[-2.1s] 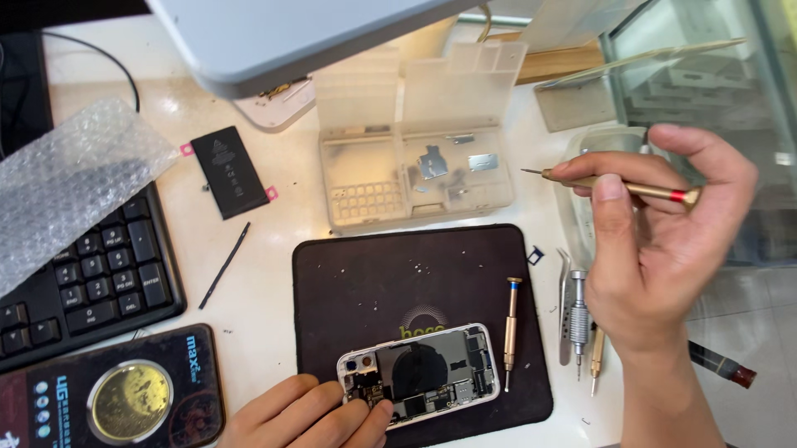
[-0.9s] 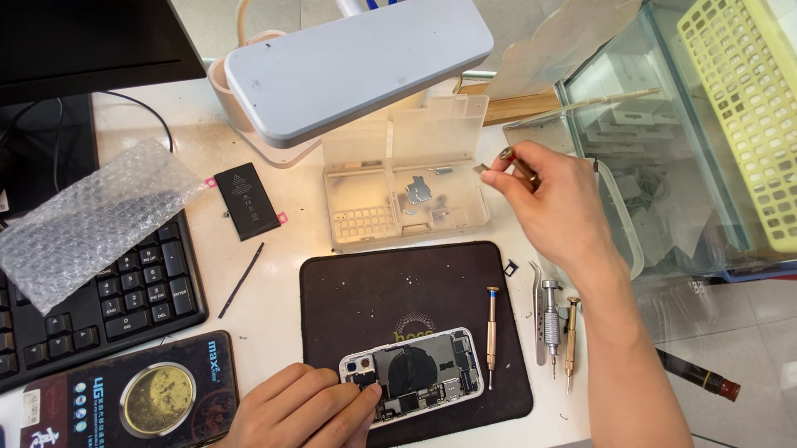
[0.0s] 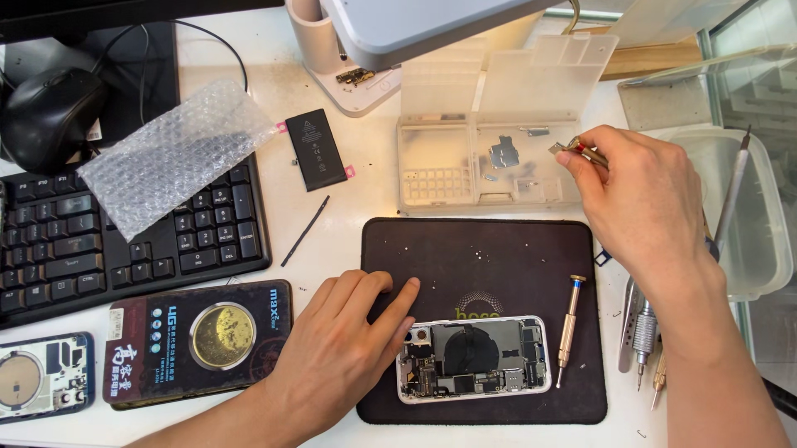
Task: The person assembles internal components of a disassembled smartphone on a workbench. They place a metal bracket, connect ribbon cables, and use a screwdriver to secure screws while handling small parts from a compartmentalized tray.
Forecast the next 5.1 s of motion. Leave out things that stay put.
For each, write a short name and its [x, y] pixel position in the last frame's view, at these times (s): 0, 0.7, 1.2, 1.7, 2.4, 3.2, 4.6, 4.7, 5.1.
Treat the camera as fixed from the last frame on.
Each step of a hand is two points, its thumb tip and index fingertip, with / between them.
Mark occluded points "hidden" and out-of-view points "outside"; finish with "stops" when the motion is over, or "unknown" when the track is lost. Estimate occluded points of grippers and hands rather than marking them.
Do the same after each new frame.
gold screwdriver with red band: [590, 154] [586, 156] [589, 153] [552, 166] [582, 160] [552, 156] [617, 218] [643, 207] [543, 283]
left hand: [407, 330]/[410, 283] [418, 322]/[416, 278] [423, 327]/[414, 275] [419, 334]/[411, 280] [422, 337]/[418, 294] [420, 340]/[419, 301] [415, 351]/[423, 312] stops
right hand: [564, 156]/[581, 154] [562, 158]/[578, 158] [568, 154]/[580, 153] [552, 169]/[539, 144] [573, 163]/[560, 132] [547, 162]/[535, 127] [646, 177]/[592, 203] [630, 187]/[580, 212] [534, 283]/[503, 254]

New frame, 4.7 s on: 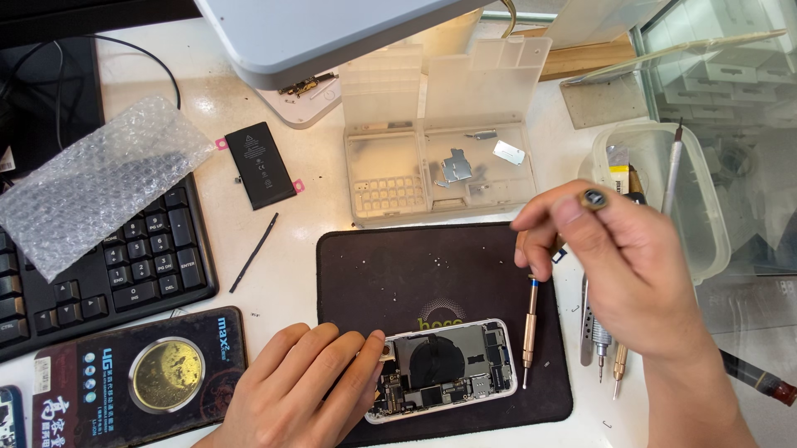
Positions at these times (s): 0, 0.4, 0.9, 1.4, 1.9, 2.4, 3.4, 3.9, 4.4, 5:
gold screwdriver with red band: [575, 221] [493, 299] [477, 289] [485, 280] [468, 289] [548, 258] [436, 237] [444, 241] [456, 242] [652, 268]
opened white smartphone: [441, 370] [441, 370] [441, 370] [441, 370] [441, 370] [441, 370] [441, 370] [441, 370] [441, 370] [422, 368]
left hand: [368, 381]/[373, 342] [369, 379]/[374, 342] [367, 383]/[371, 343] [367, 381]/[373, 345] [368, 383]/[370, 347] [364, 387]/[369, 345] [333, 338]/[322, 304] [324, 388]/[319, 358] [373, 432]/[368, 389] [375, 421]/[366, 376]
right hand: [560, 203]/[519, 227] [484, 300]/[452, 272] [475, 292]/[444, 269] [479, 286]/[446, 255] [467, 293]/[438, 268] [510, 256]/[487, 228] [433, 244]/[441, 201] [441, 245]/[453, 202] [451, 244]/[465, 201] [618, 259]/[741, 205]

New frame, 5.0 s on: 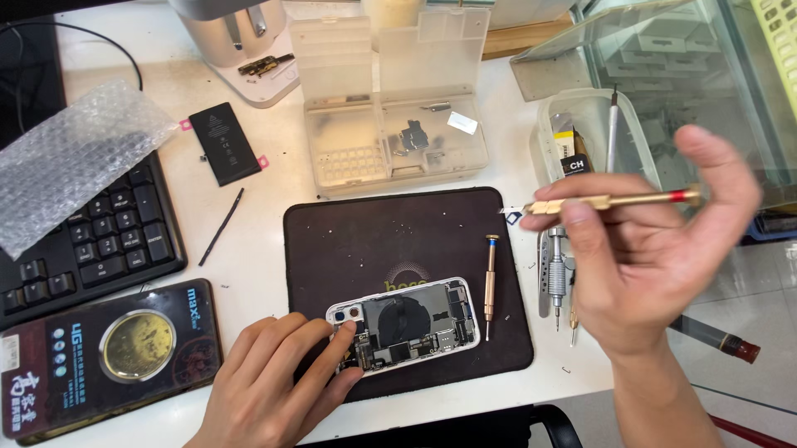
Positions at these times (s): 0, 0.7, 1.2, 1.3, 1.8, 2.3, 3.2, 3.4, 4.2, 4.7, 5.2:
gold screwdriver with red band: [603, 202] [444, 207] [492, 216] [546, 189] [543, 168] [515, 123] [488, 217] [481, 303] [525, 323] [538, 332] [529, 190]
opened white smartphone: [403, 327] [414, 327] [414, 329] [414, 329] [416, 334] [415, 333] [421, 330] [415, 324] [425, 332] [430, 313] [427, 328]
left hand: [358, 372]/[347, 330] [350, 366]/[338, 334] [356, 371]/[344, 341] [356, 373]/[345, 343] [360, 371]/[348, 340] [360, 377]/[349, 346] [374, 403]/[355, 323] [392, 402]/[372, 310] [417, 361]/[448, 318] [431, 360]/[498, 320] [417, 428]/[416, 411]
right hand: [573, 197]/[676, 135] [429, 215]/[454, 134] [477, 210]/[467, 197] [508, 190]/[491, 184] [576, 149]/[549, 125] [515, 127]/[521, 110] [469, 226]/[461, 199] [472, 314]/[461, 278] [537, 324]/[517, 308] [545, 319]/[522, 303] [509, 204]/[513, 187]

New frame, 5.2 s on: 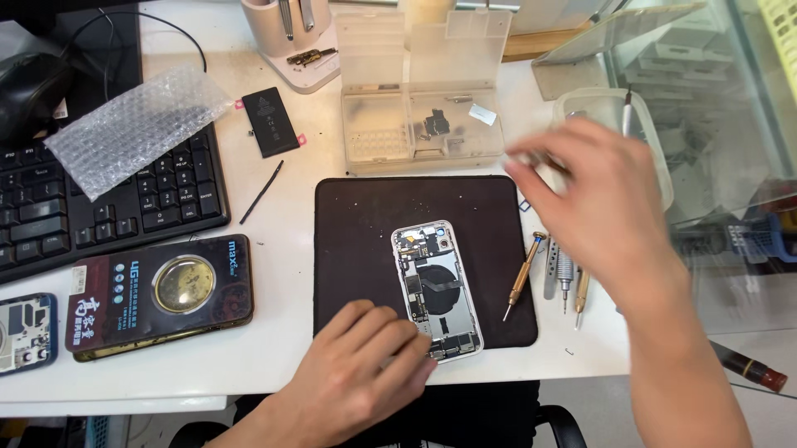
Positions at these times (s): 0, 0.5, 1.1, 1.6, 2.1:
gold screwdriver with red band: [536, 159] [468, 93] [463, 105] [461, 369] [450, 365]
small narrow metal bracket: [457, 100] hidden hidden [433, 329] [425, 325]
left hand: [422, 364]/[422, 345] [423, 354]/[415, 328] [404, 331]/[400, 321] [409, 346]/[408, 327] [406, 358]/[418, 325]
right hand: [517, 171]/[521, 157] [459, 100]/[458, 96] [463, 105]/[463, 98] [453, 350]/[450, 325] [448, 346]/[442, 326]

